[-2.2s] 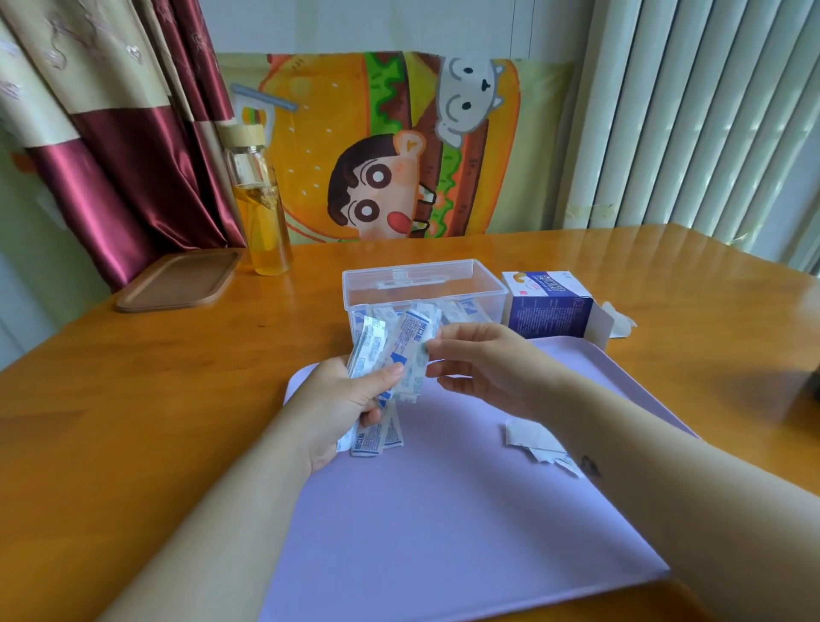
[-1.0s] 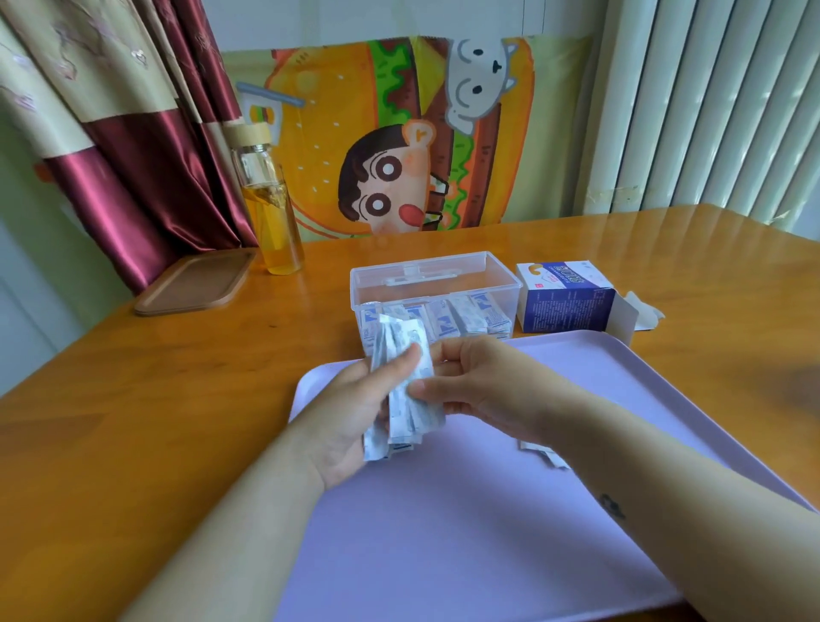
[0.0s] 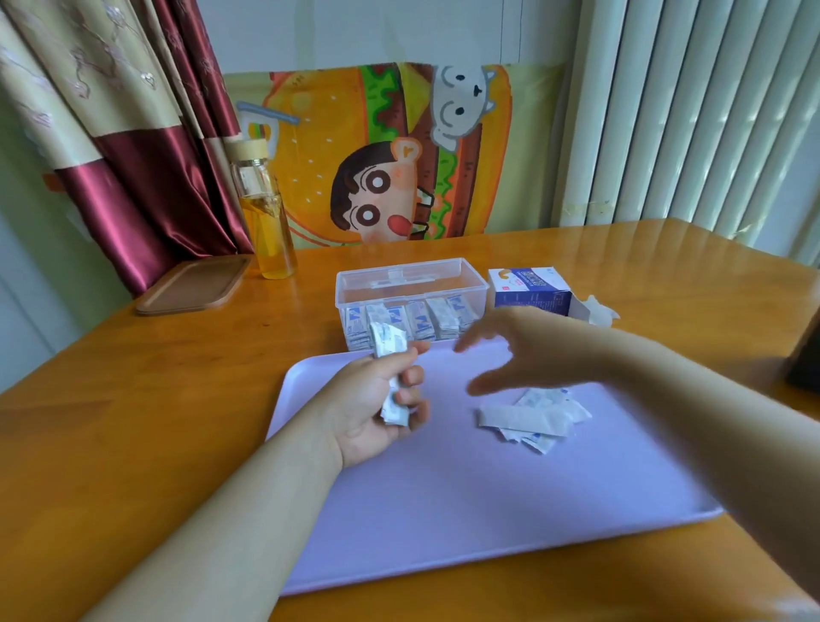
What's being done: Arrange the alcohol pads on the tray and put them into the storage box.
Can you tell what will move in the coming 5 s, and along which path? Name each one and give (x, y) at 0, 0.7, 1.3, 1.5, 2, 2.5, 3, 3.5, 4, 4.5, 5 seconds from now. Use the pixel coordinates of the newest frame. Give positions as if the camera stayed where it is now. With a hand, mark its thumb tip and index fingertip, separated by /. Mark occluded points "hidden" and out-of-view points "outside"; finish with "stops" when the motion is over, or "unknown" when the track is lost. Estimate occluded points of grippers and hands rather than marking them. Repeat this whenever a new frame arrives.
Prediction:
stack of white alcohol pads: (392, 372) (381, 382) (400, 356) (375, 365) (259, 339) (313, 354) (377, 393) (371, 391) (412, 384) stops
blue and white alcohol pad sachet: (523, 419) (527, 381) (447, 373) (421, 377) (380, 381) (374, 405) hidden hidden hidden hidden hidden
white alcohol pad sachet: hidden (532, 439) (532, 439) (532, 439) (532, 439) (532, 439) (543, 437) (529, 374) (450, 377) hidden hidden
left hand: (421, 349)/(434, 343) (410, 356)/(424, 352) (427, 379)/(438, 376) (402, 385)/(412, 387) (297, 357)/(323, 342) (374, 363)/(363, 362) (401, 368)/(415, 365) (396, 368)/(410, 362) (434, 355)/(443, 349) (435, 357)/(440, 350) (444, 368)/(446, 373)
right hand: (461, 388)/(445, 340) (516, 401)/(522, 402) (443, 355)/(429, 337) (445, 333)/(428, 330) (386, 366)/(389, 348) (365, 345)/(371, 334) (512, 451)/(508, 420) (505, 383)/(510, 378) (403, 391)/(413, 308) (397, 402)/(393, 335) (409, 453)/(369, 322)

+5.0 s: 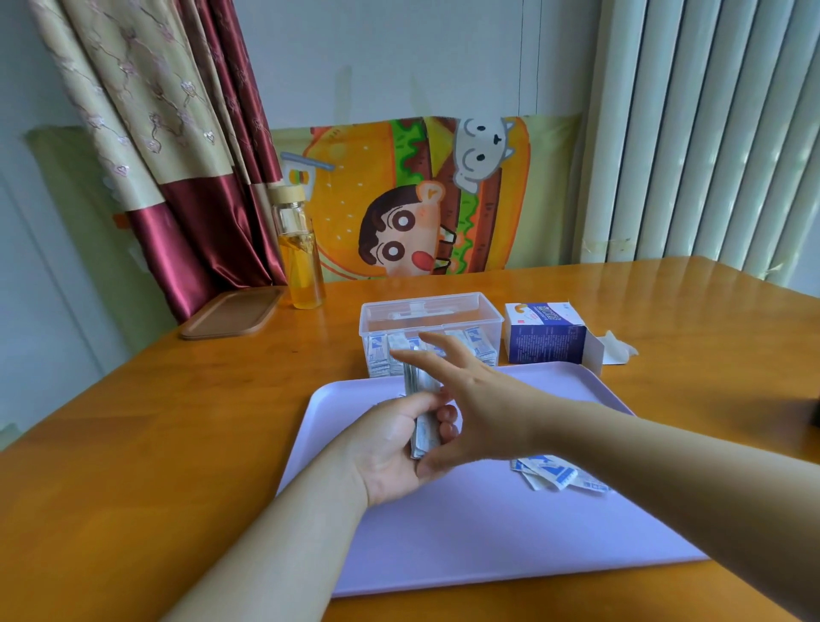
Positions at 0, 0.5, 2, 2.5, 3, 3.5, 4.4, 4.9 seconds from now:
stack of white alcohol pads: (422, 408) (421, 390) (463, 343) stops
bunch of blue and white alcohol pads: (557, 475) (557, 475) (557, 475) (557, 475) (557, 475) (557, 465) (495, 427) (474, 432)
left hand: (456, 394)/(458, 398) (452, 368)/(465, 367) (451, 323)/(465, 327) (447, 317)/(454, 323) (447, 320)/(453, 321) (515, 460)/(512, 445) (504, 434)/(515, 429) (477, 398)/(511, 407)
right hand: (421, 473)/(389, 348) (409, 436)/(386, 353) (454, 319)/(459, 327) (452, 323)/(457, 328) (488, 354)/(485, 348) (567, 490)/(561, 460) (524, 400)/(497, 391) (461, 433)/(482, 417)

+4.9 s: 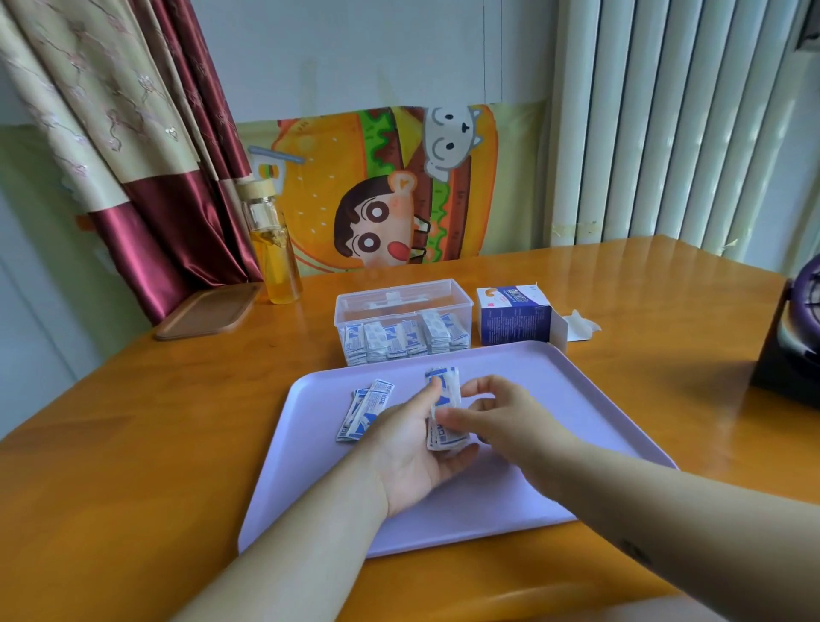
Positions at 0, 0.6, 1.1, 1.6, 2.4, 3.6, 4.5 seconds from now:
bunch of blue and white alcohol pads: (445, 409) (424, 378) (395, 346) (390, 418) (418, 408) (388, 246) (404, 297)
small pile of alcohol pads: (365, 412) (365, 412) (365, 412) (376, 443) hidden hidden hidden
left hand: (446, 377)/(478, 384) (442, 363)/(453, 365) (350, 372)/(335, 402) (392, 421)/(400, 401) (415, 412)/(417, 398) (387, 242)/(395, 242) (404, 316)/(409, 317)
right hand: (432, 411)/(452, 396) (431, 336)/(419, 334) (407, 336)/(405, 331) (399, 414)/(387, 374) (425, 414)/(423, 392) (385, 241)/(387, 238) (410, 303)/(408, 305)

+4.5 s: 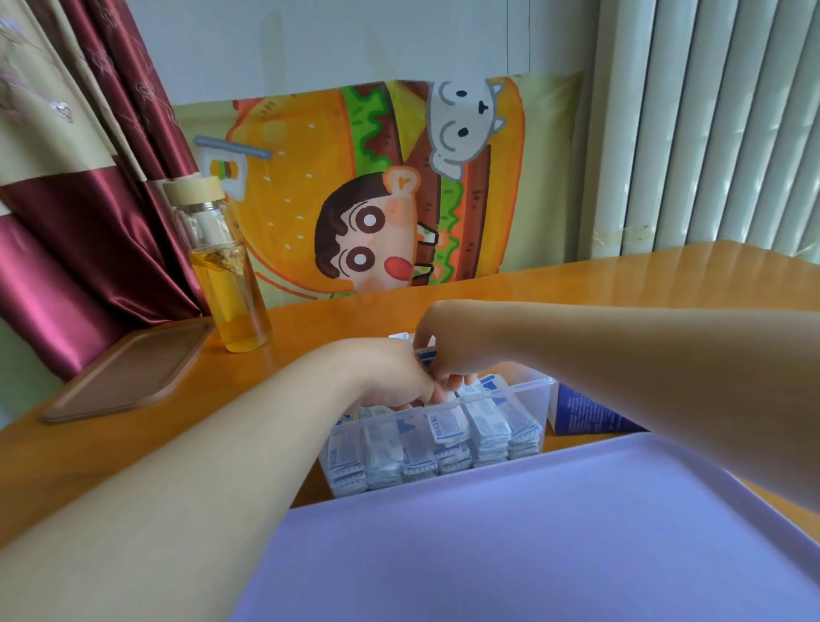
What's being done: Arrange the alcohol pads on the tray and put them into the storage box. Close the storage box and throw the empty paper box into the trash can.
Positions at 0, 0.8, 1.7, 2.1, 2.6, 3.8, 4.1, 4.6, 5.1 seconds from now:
clear plastic storage box with lid: (436, 430) (436, 430) (436, 430) (426, 401) (418, 380) (420, 428) (419, 420) (442, 411) (442, 411)
blue and white paper box: (592, 413) (592, 413) (592, 413) (592, 413) (592, 413) (592, 413) (592, 413) (602, 388) (683, 289)
bunch of blue and white alcohol pads: (423, 357) (421, 367) (441, 416) (441, 416) (441, 416) hidden hidden hidden hidden
left hand: (426, 394)/(440, 403) (438, 414)/(442, 414) (322, 332)/(313, 330) (337, 335)/(341, 352) (292, 243)/(299, 259) (347, 385)/(365, 366) (347, 381)/(364, 366) (348, 382)/(355, 368) (379, 389)/(355, 355)
right hand: (433, 367)/(428, 365) (424, 364)/(424, 358) (461, 280)/(479, 289) (442, 298)/(471, 311) (462, 202)/(457, 239) (428, 399)/(405, 342) (437, 387)/(417, 342) (609, 348)/(632, 319) (682, 281)/(630, 245)

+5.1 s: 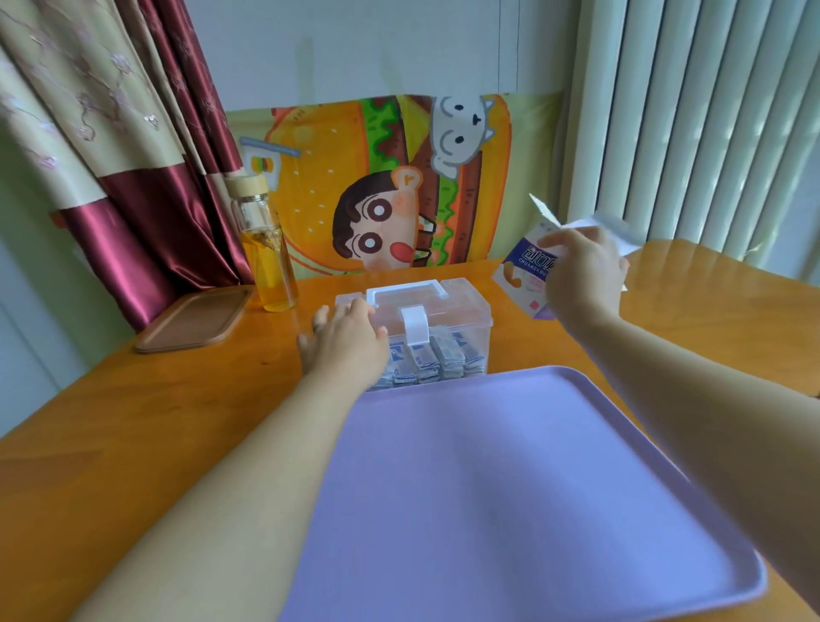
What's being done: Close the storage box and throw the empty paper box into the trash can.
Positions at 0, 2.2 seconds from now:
right hand: (566, 264)/(541, 240) outside

